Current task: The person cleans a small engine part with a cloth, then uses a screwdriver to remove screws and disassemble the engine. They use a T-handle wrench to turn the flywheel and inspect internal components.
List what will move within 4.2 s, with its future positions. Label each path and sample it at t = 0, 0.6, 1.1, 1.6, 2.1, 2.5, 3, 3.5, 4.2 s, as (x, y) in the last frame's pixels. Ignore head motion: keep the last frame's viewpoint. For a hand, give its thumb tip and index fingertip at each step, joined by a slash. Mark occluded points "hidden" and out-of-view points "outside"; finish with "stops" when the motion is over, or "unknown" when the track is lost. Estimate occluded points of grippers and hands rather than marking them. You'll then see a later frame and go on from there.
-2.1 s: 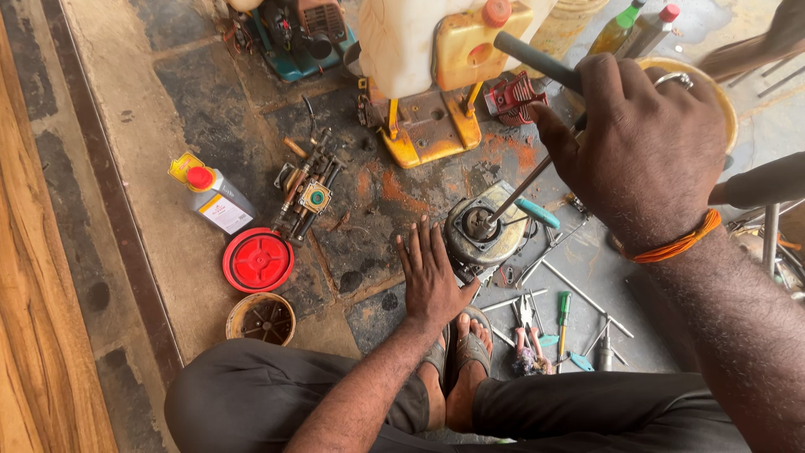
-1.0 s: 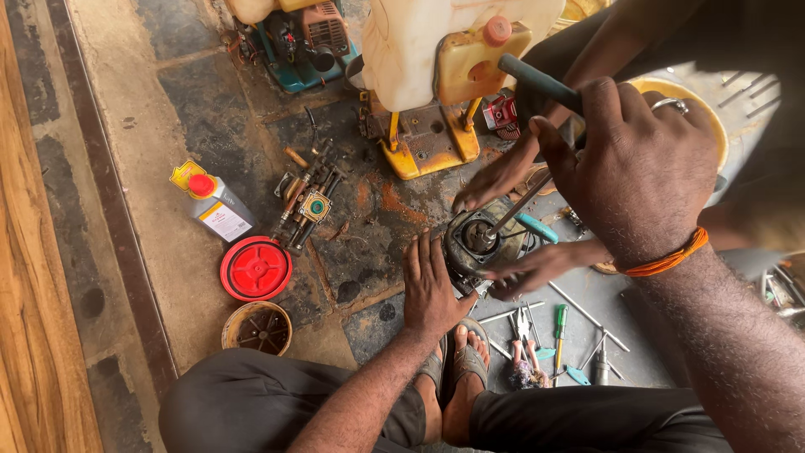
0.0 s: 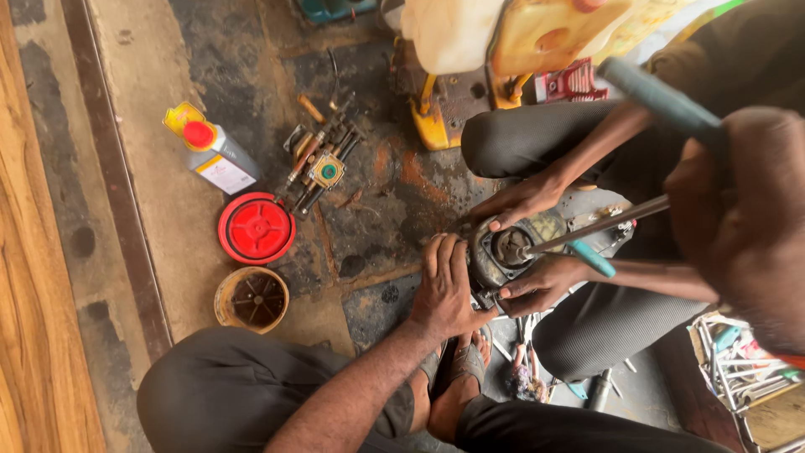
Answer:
T-handle wrench with dark teal grip: (673, 199) (680, 209) (667, 216) (648, 209) (661, 171) (722, 228) (745, 221) (714, 212) (682, 200)
round metal flywheel hub: (511, 247) (511, 247) (511, 247) (511, 247) (516, 257) (521, 266) hidden hidden (521, 253)
left hand: (491, 306)/(459, 243) (512, 271)/(449, 199) (740, 107)/(645, 114) (709, 110)/(624, 124) (709, 127)/(615, 140) (762, 381)/(728, 262) (589, 227)/(563, 161) (612, 229)/(614, 200) outside/(775, 118)
right hand: (673, 152)/(706, 166) (635, 184)/(705, 174) (667, 164)/(735, 204) (654, 158)/(729, 203) (667, 168)/(731, 199) (698, 171)/(690, 172) outside/(742, 215) outside/(753, 187) (803, 136)/(782, 131)

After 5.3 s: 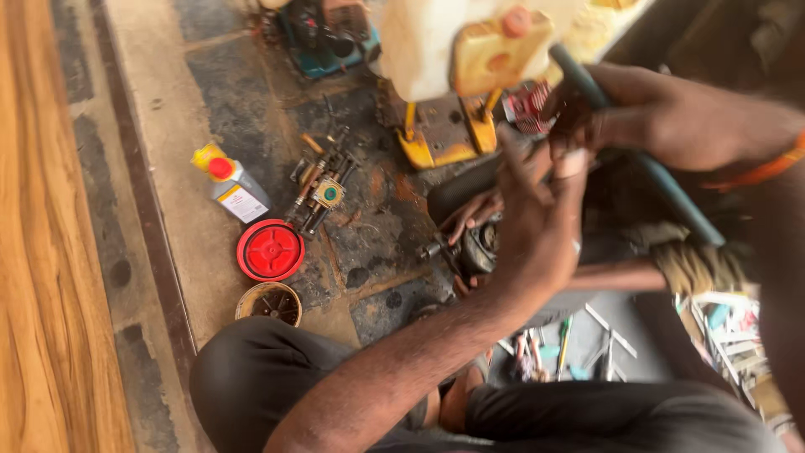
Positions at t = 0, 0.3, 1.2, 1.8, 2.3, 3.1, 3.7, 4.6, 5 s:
T-handle wrench with dark teal grip: (610, 145) (599, 148) (596, 144) (595, 152) (585, 190) (575, 171) (614, 191) (605, 167) (592, 164)
left hand: (560, 164)/(504, 140) (460, 207)/(428, 183) (474, 307)/(449, 231) (482, 301)/(441, 237) (477, 303)/(443, 236) (477, 300)/(444, 235) stops
right hand: (589, 130)/(561, 119) (610, 96)/(579, 106) (577, 153)/(666, 129) (629, 141)/(647, 102) (628, 145)/(585, 142) (637, 90)/(593, 127) (708, 121)/(631, 166) (700, 163)/(641, 130) (647, 140)/(620, 116)

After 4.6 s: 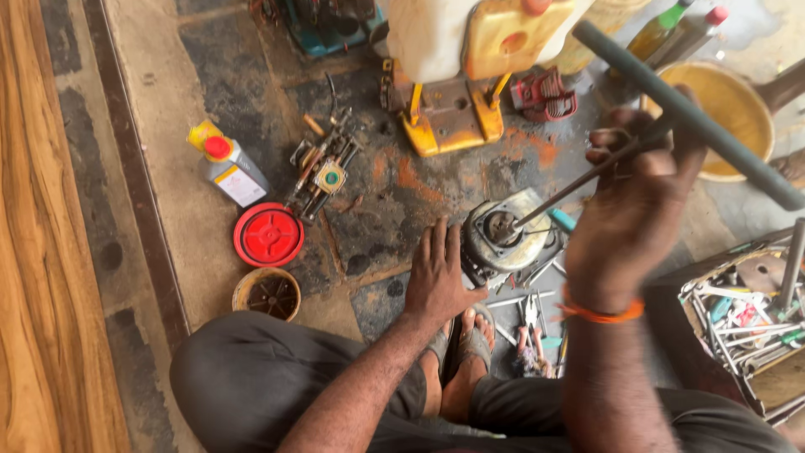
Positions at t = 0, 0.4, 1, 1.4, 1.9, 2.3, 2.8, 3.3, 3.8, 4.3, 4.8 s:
T-handle wrench with dark teal grip: (623, 151) (598, 144) (587, 146) (585, 160) (586, 139) (798, 194) (564, 306) (526, 329) stops
left hand: (486, 291)/(451, 224) (486, 290)/(452, 223) (485, 290)/(451, 223) (485, 292)/(450, 224) (483, 290)/(450, 224) (486, 292)/(454, 226) (502, 284)/(449, 231) (507, 290)/(455, 238) stops
right hand: (725, 146)/(661, 113) (668, 122)/(638, 98) (686, 129)/(645, 109) (670, 111)/(624, 101) (668, 95)/(601, 112) outside/(803, 197) (577, 266)/(576, 298) (521, 256)/(536, 244) (507, 250)/(516, 224) (505, 247)/(509, 223) (501, 249)/(510, 230)

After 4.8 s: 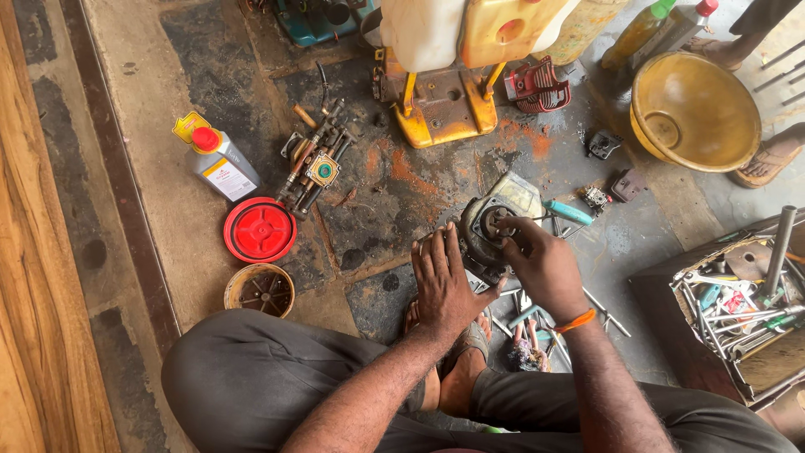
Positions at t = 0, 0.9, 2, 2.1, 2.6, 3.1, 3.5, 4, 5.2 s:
right hand: (501, 242)/(509, 222) (500, 244)/(505, 224) (500, 219)/(502, 204) (499, 221)/(511, 205) (500, 222)/(506, 206) (497, 218)/(509, 203) (482, 241)/(524, 225) (477, 233)/(515, 219) (496, 248)/(495, 226)

